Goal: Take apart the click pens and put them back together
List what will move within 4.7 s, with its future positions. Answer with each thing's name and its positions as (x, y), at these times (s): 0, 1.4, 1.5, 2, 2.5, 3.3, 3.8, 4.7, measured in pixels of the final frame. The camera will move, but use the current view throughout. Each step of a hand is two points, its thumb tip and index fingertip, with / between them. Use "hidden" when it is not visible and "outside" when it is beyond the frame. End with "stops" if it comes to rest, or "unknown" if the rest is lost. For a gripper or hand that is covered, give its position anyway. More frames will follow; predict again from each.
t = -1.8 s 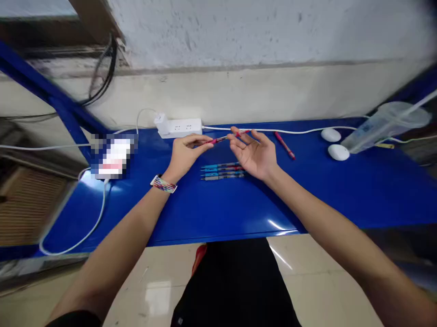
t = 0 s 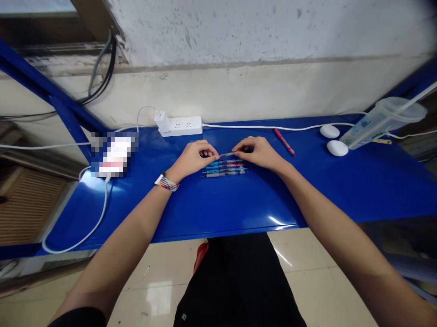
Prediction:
grey and black click pen: (225, 174) (225, 174) (225, 174) (222, 175) (221, 180) (225, 162) (225, 141) (224, 139)
left hand: (219, 157)/(219, 158) (214, 140)/(221, 149) (213, 140)/(220, 149) (214, 138)/(218, 149) (210, 139)/(216, 148) (212, 136)/(219, 150) (217, 142)/(220, 141) (214, 138)/(215, 143)
right hand: (236, 154)/(232, 154) (234, 145)/(228, 149) (233, 146)/(227, 150) (225, 162)/(225, 168) (220, 179)/(220, 182) (225, 162)/(222, 163) (238, 136)/(239, 140) (239, 138)/(239, 137)

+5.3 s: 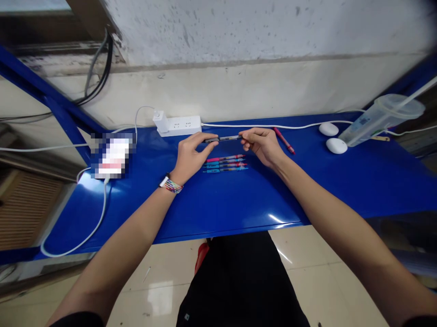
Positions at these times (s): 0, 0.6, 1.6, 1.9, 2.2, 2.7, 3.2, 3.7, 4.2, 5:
grey and black click pen: (224, 138) (222, 138) (223, 136) (222, 137) (227, 131) (230, 129) (232, 128) (233, 129) (227, 135) (224, 139)
left hand: (218, 142)/(219, 140) (210, 134)/(211, 145) (210, 137)/(210, 138) (204, 131)/(203, 151) (203, 133)/(204, 136) (201, 133)/(202, 135) (200, 131)/(199, 136) (200, 130)/(199, 137) (207, 134)/(206, 145) (212, 139)/(209, 149)
right hand: (240, 136)/(241, 137) (236, 138)/(236, 138) (241, 135)/(241, 131) (240, 135)/(240, 132) (247, 130)/(246, 129) (252, 128)/(250, 127) (256, 128)/(254, 124) (257, 128)/(254, 125) (247, 131)/(247, 130) (240, 137)/(240, 136)

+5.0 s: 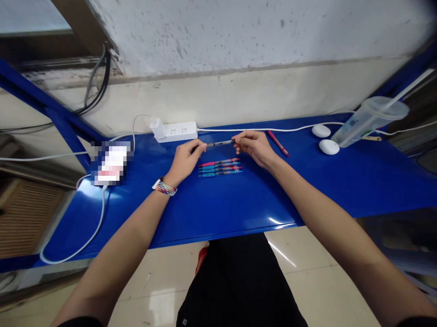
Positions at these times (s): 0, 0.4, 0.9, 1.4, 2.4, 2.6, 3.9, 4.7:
left hand: (206, 144)/(204, 154) (209, 148)/(208, 146) (209, 147)/(208, 135) (210, 148)/(209, 143) (209, 148)/(211, 145) (209, 146)/(211, 143) (211, 144)/(210, 139) (207, 141)/(204, 136)
right hand: (234, 142)/(234, 141) (234, 140)/(234, 140) (233, 140)/(234, 140) (233, 140)/(233, 139) (232, 142)/(232, 141) (231, 137)/(231, 138) (239, 132)/(229, 129) (242, 131)/(226, 124)

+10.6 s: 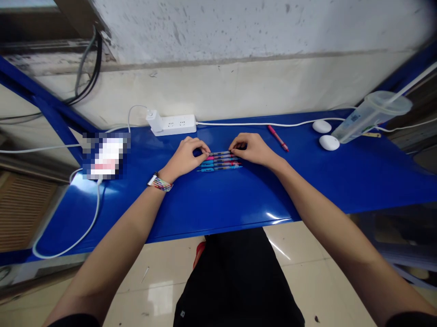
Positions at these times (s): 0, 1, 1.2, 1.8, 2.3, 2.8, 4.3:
pink click pen: (218, 157) (217, 157) (217, 158) (218, 166) stops
grey and black click pen: (218, 153) (217, 153) (217, 154) (218, 162) stops
light blue click pen: (220, 168) (219, 168) (219, 169) (220, 178) stops
teal click pen: (219, 164) (218, 164) (217, 165) (218, 174) stops
blue click pen: (219, 161) (217, 161) (217, 162) (218, 170) stops
left hand: (209, 155)/(211, 155) (202, 142)/(208, 145) (202, 143)/(207, 145) (202, 150)/(208, 153) (195, 144)/(201, 150) (197, 145)/(194, 154) (198, 146)/(192, 155)
right hand: (235, 151)/(230, 153) (229, 146)/(222, 146) (228, 145)/(222, 147) (230, 153)/(222, 155) (237, 146)/(232, 145) (241, 141)/(244, 147) (240, 140)/(245, 147)

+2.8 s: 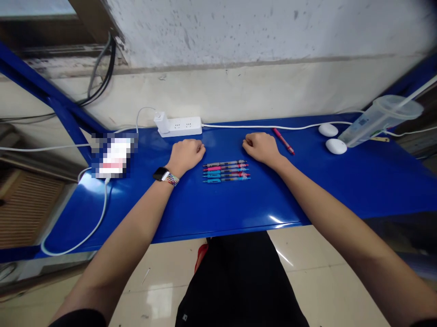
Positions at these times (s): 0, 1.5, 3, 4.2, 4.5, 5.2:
light blue click pen: (227, 180) (227, 180) (227, 180) (224, 186) (227, 148) (223, 140)
left hand: (202, 147)/(199, 155) (203, 147)/(197, 156) (202, 148)/(196, 156) (202, 136)/(202, 136) (212, 138)/(217, 140) (212, 139)/(209, 145)
right hand: (246, 143)/(249, 149) (245, 142)/(250, 149) (245, 144)/(249, 150) (230, 186)/(234, 185) (231, 153)/(232, 153) (236, 137)/(237, 138)

